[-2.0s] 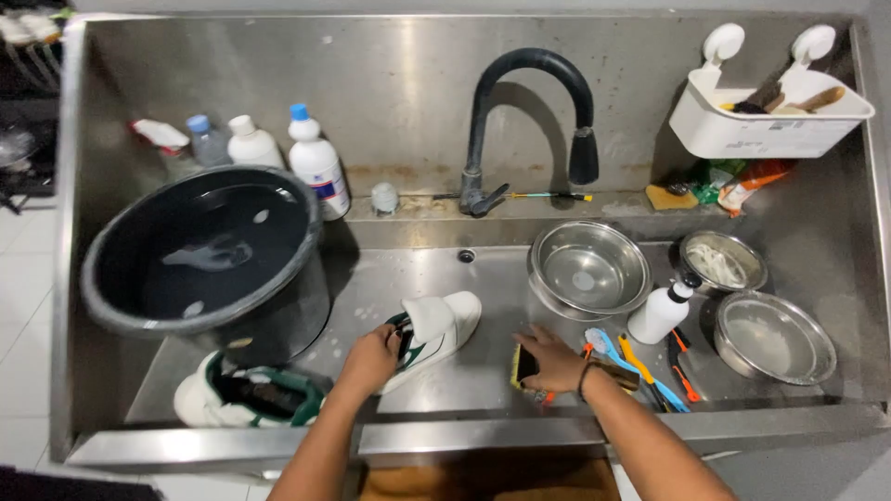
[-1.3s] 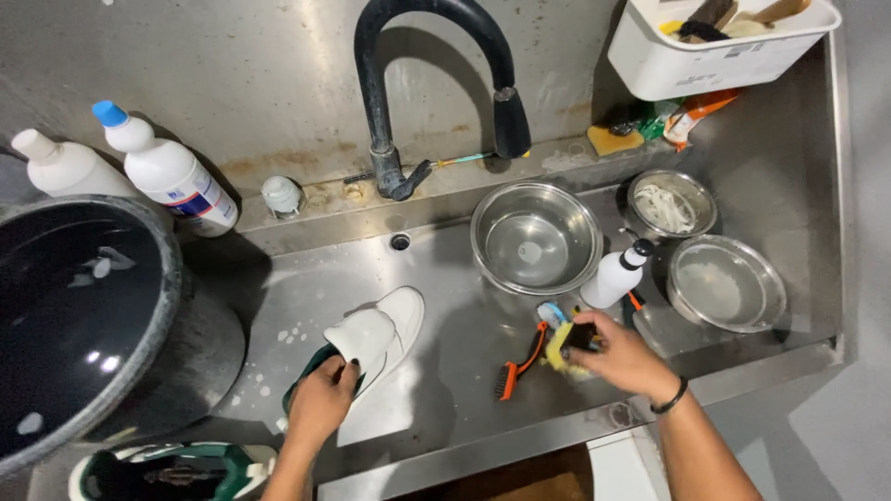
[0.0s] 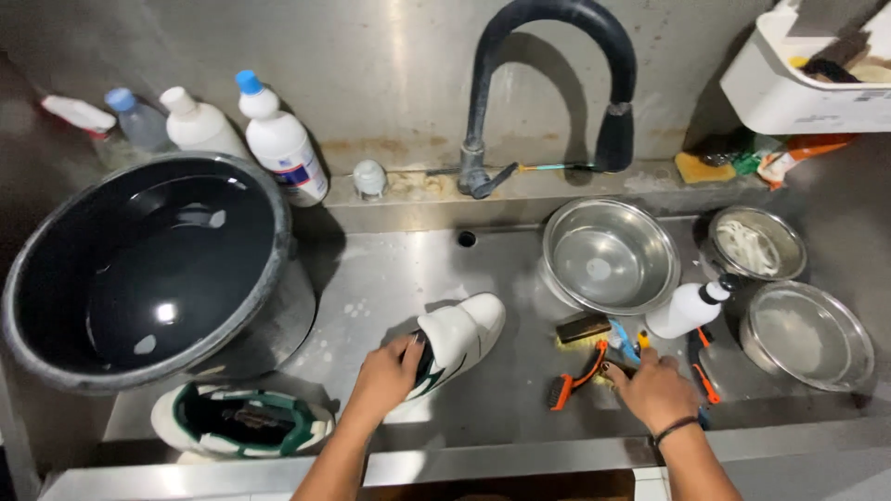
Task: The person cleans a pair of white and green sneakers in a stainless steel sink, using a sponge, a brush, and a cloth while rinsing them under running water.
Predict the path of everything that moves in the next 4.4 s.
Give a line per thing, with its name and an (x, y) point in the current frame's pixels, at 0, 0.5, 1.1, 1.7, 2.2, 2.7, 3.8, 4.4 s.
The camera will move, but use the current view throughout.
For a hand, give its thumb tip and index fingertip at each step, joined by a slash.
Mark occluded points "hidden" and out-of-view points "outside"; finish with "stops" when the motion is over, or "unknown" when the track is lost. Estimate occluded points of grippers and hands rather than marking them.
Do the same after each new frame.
white and green sneaker: (445, 348) (446, 340) (450, 334) (449, 323) (444, 334) (448, 331) (436, 343) (448, 328)
wooden brush with yellow bristles: (617, 370) (620, 378) (614, 281) (490, 271) (433, 303) (463, 275) (443, 302) (482, 291)
left hand: (417, 345)/(421, 356) (433, 325)/(413, 345) (437, 333)/(438, 307) (442, 327)/(443, 313) (436, 332)/(430, 325) (441, 328)/(441, 313) (425, 326)/(433, 330) (425, 323)/(431, 336)
right hand: (610, 369)/(649, 359) (608, 380)/(631, 378) (604, 299)/(613, 269) (474, 288)/(484, 269) (427, 308)/(427, 292) (448, 282)/(452, 264) (428, 319)/(444, 308) (474, 301)/(481, 295)

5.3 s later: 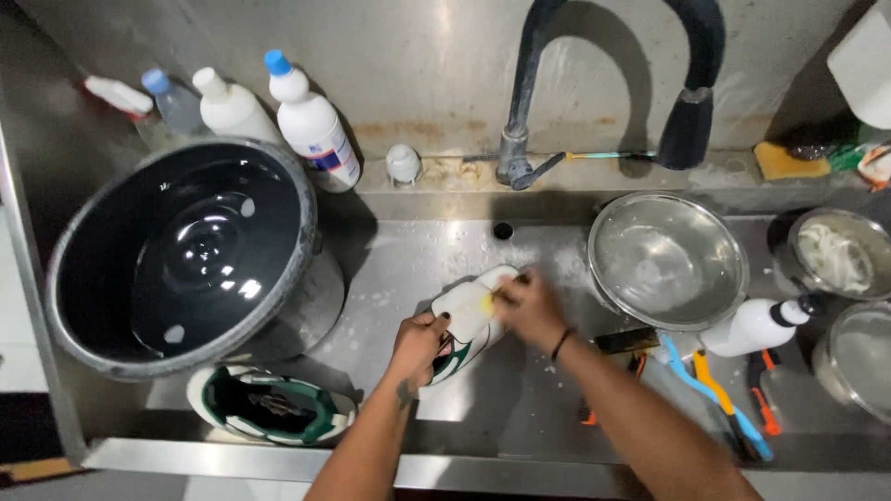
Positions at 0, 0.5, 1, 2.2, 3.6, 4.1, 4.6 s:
wooden brush with yellow bristles: (504, 294) (467, 321) (504, 268) (492, 252) (498, 264) (493, 272) (637, 256)
left hand: (448, 318)/(446, 333) (453, 319)/(448, 328) (463, 328)/(458, 328) (458, 326)/(470, 309) (436, 304)/(442, 330) (439, 306)/(445, 329) (448, 312)/(447, 319)
right hand: (493, 307)/(500, 290) (457, 342)/(459, 329) (491, 271)/(490, 261) (479, 261)/(485, 258) (478, 274)/(500, 244) (484, 282)/(489, 276) (622, 258)/(646, 242)

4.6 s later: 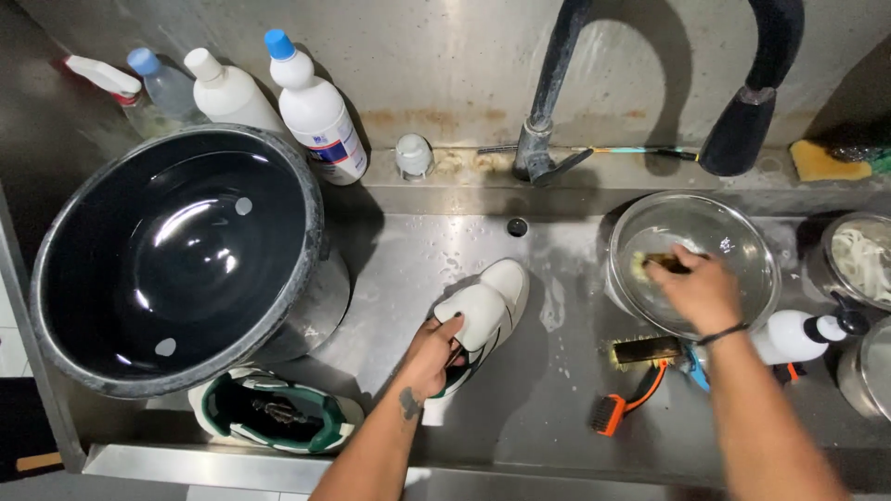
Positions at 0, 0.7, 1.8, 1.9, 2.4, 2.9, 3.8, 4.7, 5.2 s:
white and green sneaker: (476, 323) (472, 324) (479, 334) (470, 335) (477, 332) (484, 344) (476, 346) stops
wooden brush with yellow bristles: (661, 263) (522, 258) (585, 275) (494, 316) (534, 236) (598, 276) (497, 246) (661, 242) (547, 280)
left hand: (459, 318)/(458, 325) (446, 327)/(445, 329) (467, 335)/(463, 337) (466, 335)/(468, 344) (465, 338)/(462, 331) (501, 317)/(516, 294) (474, 318)/(470, 271) (499, 289)/(484, 269) (496, 296)/(491, 290)
right hand: (646, 265)/(671, 247) (508, 267)/(511, 251) (570, 295)/(573, 274) (491, 339)/(485, 311) (521, 261)/(525, 236) (600, 283)/(598, 260) (488, 259)/(482, 237) (644, 250)/(675, 237) (534, 283)/(548, 268)

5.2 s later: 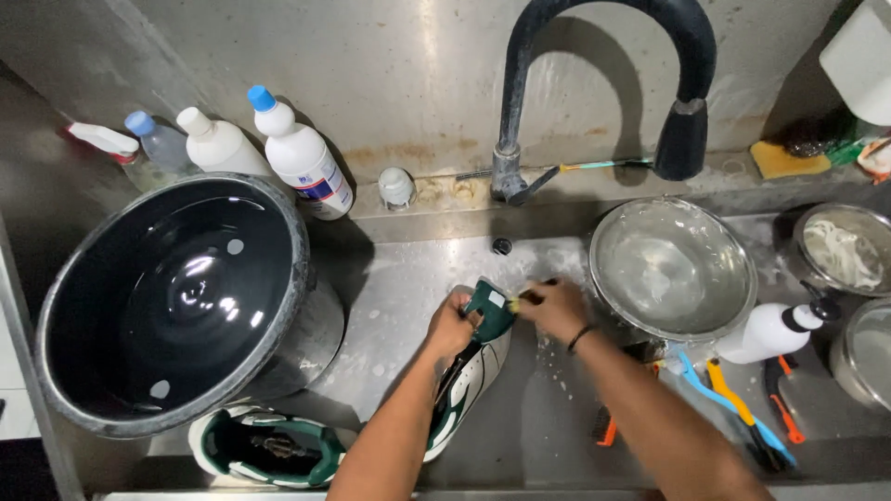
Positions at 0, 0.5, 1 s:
wooden brush with yellow bristles: (530, 296) (507, 268) (642, 264)
left hand: (482, 316)/(477, 311) (497, 325)/(500, 285) (500, 324)/(494, 280)
right hand: (517, 300)/(531, 285) (497, 282)/(501, 275) (630, 265)/(643, 257)

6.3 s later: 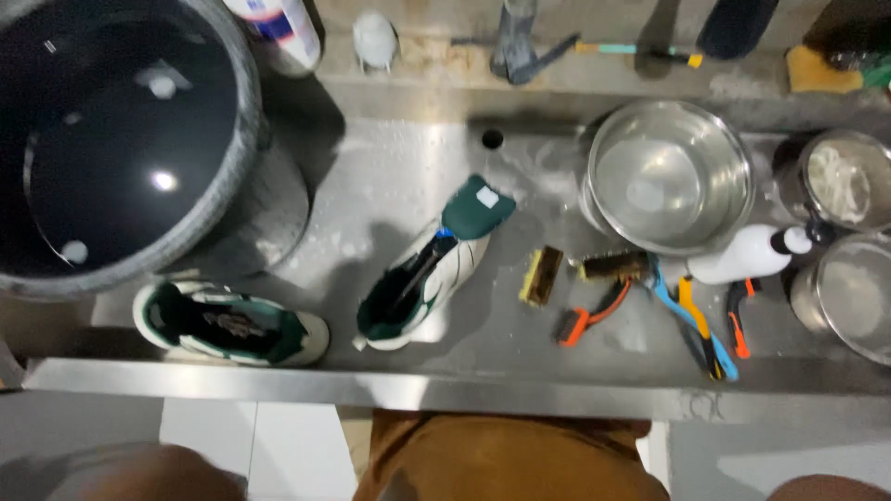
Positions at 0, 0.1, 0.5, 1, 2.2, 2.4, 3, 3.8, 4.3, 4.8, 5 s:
white and green sneaker: (425, 278) (425, 278) (418, 243) (440, 244) (430, 250) (436, 260) (437, 268) (460, 280) (460, 265) (460, 273) (469, 267)
wooden brush with yellow bristles: (540, 276) (540, 276) (542, 267) (658, 165) (616, 134) (651, 179) (511, 206) (641, 178) (506, 189) (455, 267) (461, 232)
right hand: (680, 321)/(668, 288) (631, 293)/(621, 262) (541, 295)/(539, 261) (624, 173)/(649, 150) (595, 156)/(610, 125) (625, 187)/(651, 157) (492, 217)/(497, 205) (609, 189)/(631, 159) (467, 270)/(467, 231) (439, 303)/(442, 258) (442, 273)/(447, 234)

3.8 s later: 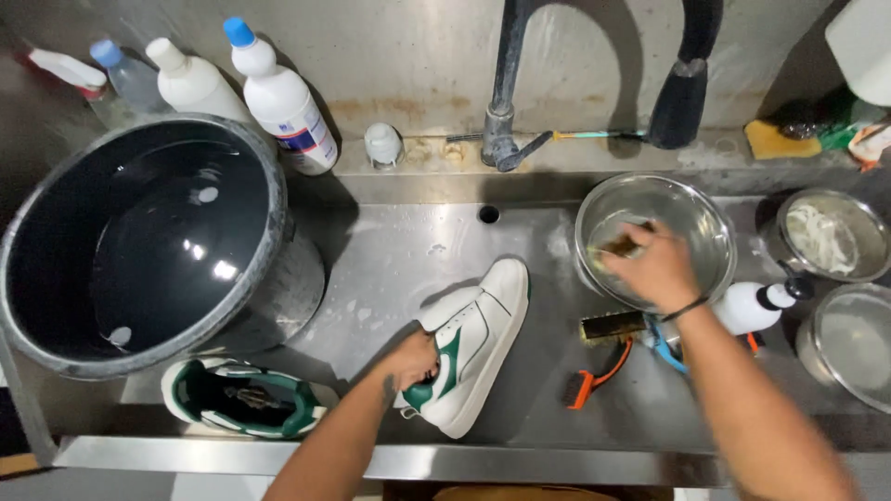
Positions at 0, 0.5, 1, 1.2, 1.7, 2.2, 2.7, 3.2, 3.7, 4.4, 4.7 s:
white and green sneaker: (469, 345) (469, 330) (468, 338) (476, 332) (475, 325) (451, 310) (452, 292) (439, 287) (441, 290) (445, 280) (445, 283)
wooden brush with yellow bristles: (622, 245) (499, 263) (457, 335) (462, 302) (487, 281) (524, 320) (601, 249) (496, 240) (464, 249) (470, 211) (497, 234)
left hand: (400, 346)/(409, 322) (413, 352)/(421, 330) (446, 314)/(450, 292) (454, 304)/(458, 281) (462, 311)/(475, 302) (426, 312)/(422, 305) (444, 296)/(435, 271) (419, 334)/(409, 287) (431, 338)/(418, 286) stops
right hand: (597, 255)/(615, 227) (470, 337)/(467, 301) (445, 369)/(447, 327) (447, 341)/(451, 303) (466, 324)/(467, 293) (517, 354)/(531, 331) (596, 255)/(617, 229) (488, 254)/(501, 236) (457, 263)/(462, 248) (462, 214)/(473, 200) (488, 234)/(499, 218)

